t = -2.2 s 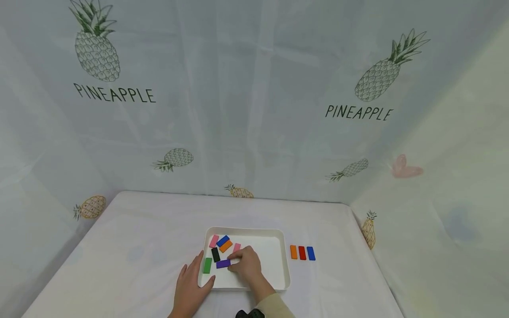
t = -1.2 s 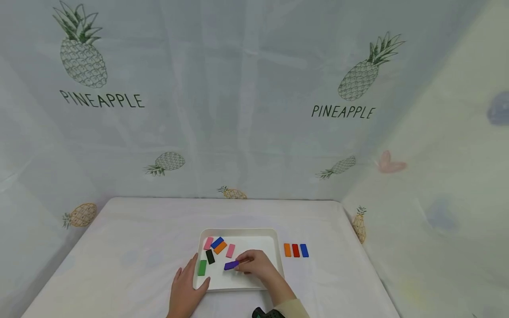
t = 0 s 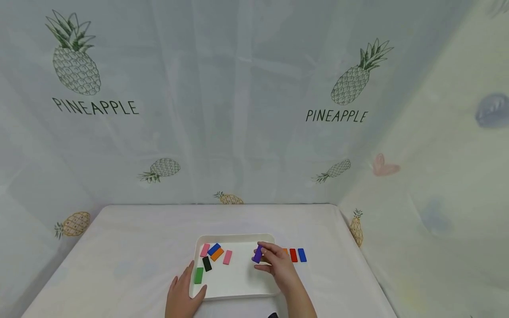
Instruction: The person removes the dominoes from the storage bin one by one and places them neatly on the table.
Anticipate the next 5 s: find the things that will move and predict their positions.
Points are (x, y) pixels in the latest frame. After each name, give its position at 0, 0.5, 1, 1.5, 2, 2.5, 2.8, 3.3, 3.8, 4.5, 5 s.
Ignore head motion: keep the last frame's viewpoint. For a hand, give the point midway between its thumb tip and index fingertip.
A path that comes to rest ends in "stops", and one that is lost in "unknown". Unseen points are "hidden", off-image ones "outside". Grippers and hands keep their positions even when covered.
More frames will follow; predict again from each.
purple domino: (258, 254) (272, 254) (289, 253) (300, 252) (308, 254) stops
right hand: (260, 250) (274, 251) (291, 254) (301, 255) (311, 258) stops

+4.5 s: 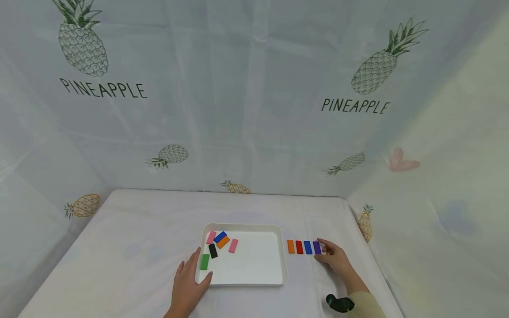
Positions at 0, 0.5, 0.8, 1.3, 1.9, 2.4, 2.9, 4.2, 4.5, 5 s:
pink domino: (233, 246) (233, 246) (233, 246) (233, 246) (233, 246) (233, 246) (233, 246) (234, 248) (234, 251) (238, 258)
right hand: (319, 251) (317, 252) (308, 249) (276, 249) (247, 249) (238, 252) (235, 251) (235, 253) (235, 256) (240, 264)

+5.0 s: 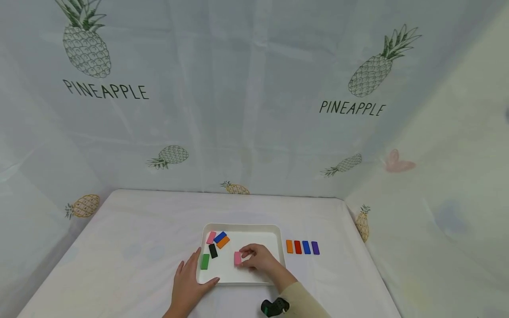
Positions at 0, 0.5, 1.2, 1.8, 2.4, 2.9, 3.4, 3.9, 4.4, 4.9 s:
pink domino: (238, 258) (250, 256) (287, 245) (315, 245) (324, 246) stops
right hand: (239, 263) (251, 260) (290, 249) (318, 247) (328, 250) (328, 251) (329, 251) (329, 251) (329, 252) (316, 249)

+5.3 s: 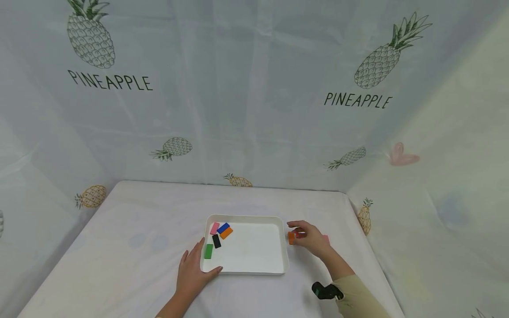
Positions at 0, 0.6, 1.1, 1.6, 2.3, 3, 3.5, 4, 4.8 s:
left hand: (212, 257) (211, 258) (207, 256) (204, 252) (204, 250) unknown
right hand: (291, 236) (246, 249) (231, 252) (221, 253) (216, 247) (215, 246) (214, 247) (215, 248) (216, 256)

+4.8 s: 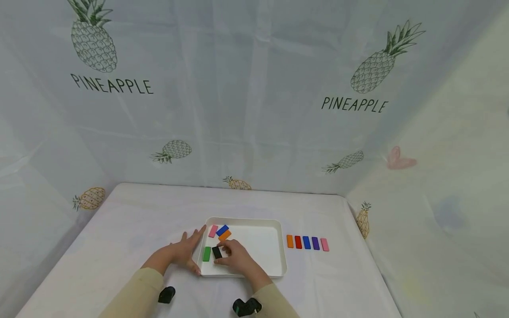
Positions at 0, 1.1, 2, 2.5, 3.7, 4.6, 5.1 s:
black domino: (217, 253) (250, 250) (283, 248) (293, 254) stops
right hand: (215, 258) (249, 253) (284, 252) (295, 259) (296, 262) (294, 261) (295, 258)

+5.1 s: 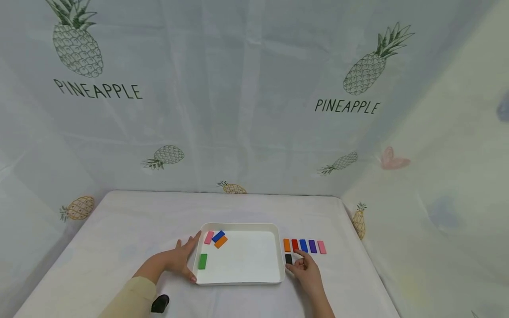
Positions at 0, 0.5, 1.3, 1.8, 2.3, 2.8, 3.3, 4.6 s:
green domino: (203, 261) (203, 261) (203, 261) (203, 261) (203, 261) (203, 261) (202, 261) (221, 263)
right hand: (292, 261) (266, 252) (217, 264) (206, 265) (204, 266) (203, 265) (203, 266) (220, 268)

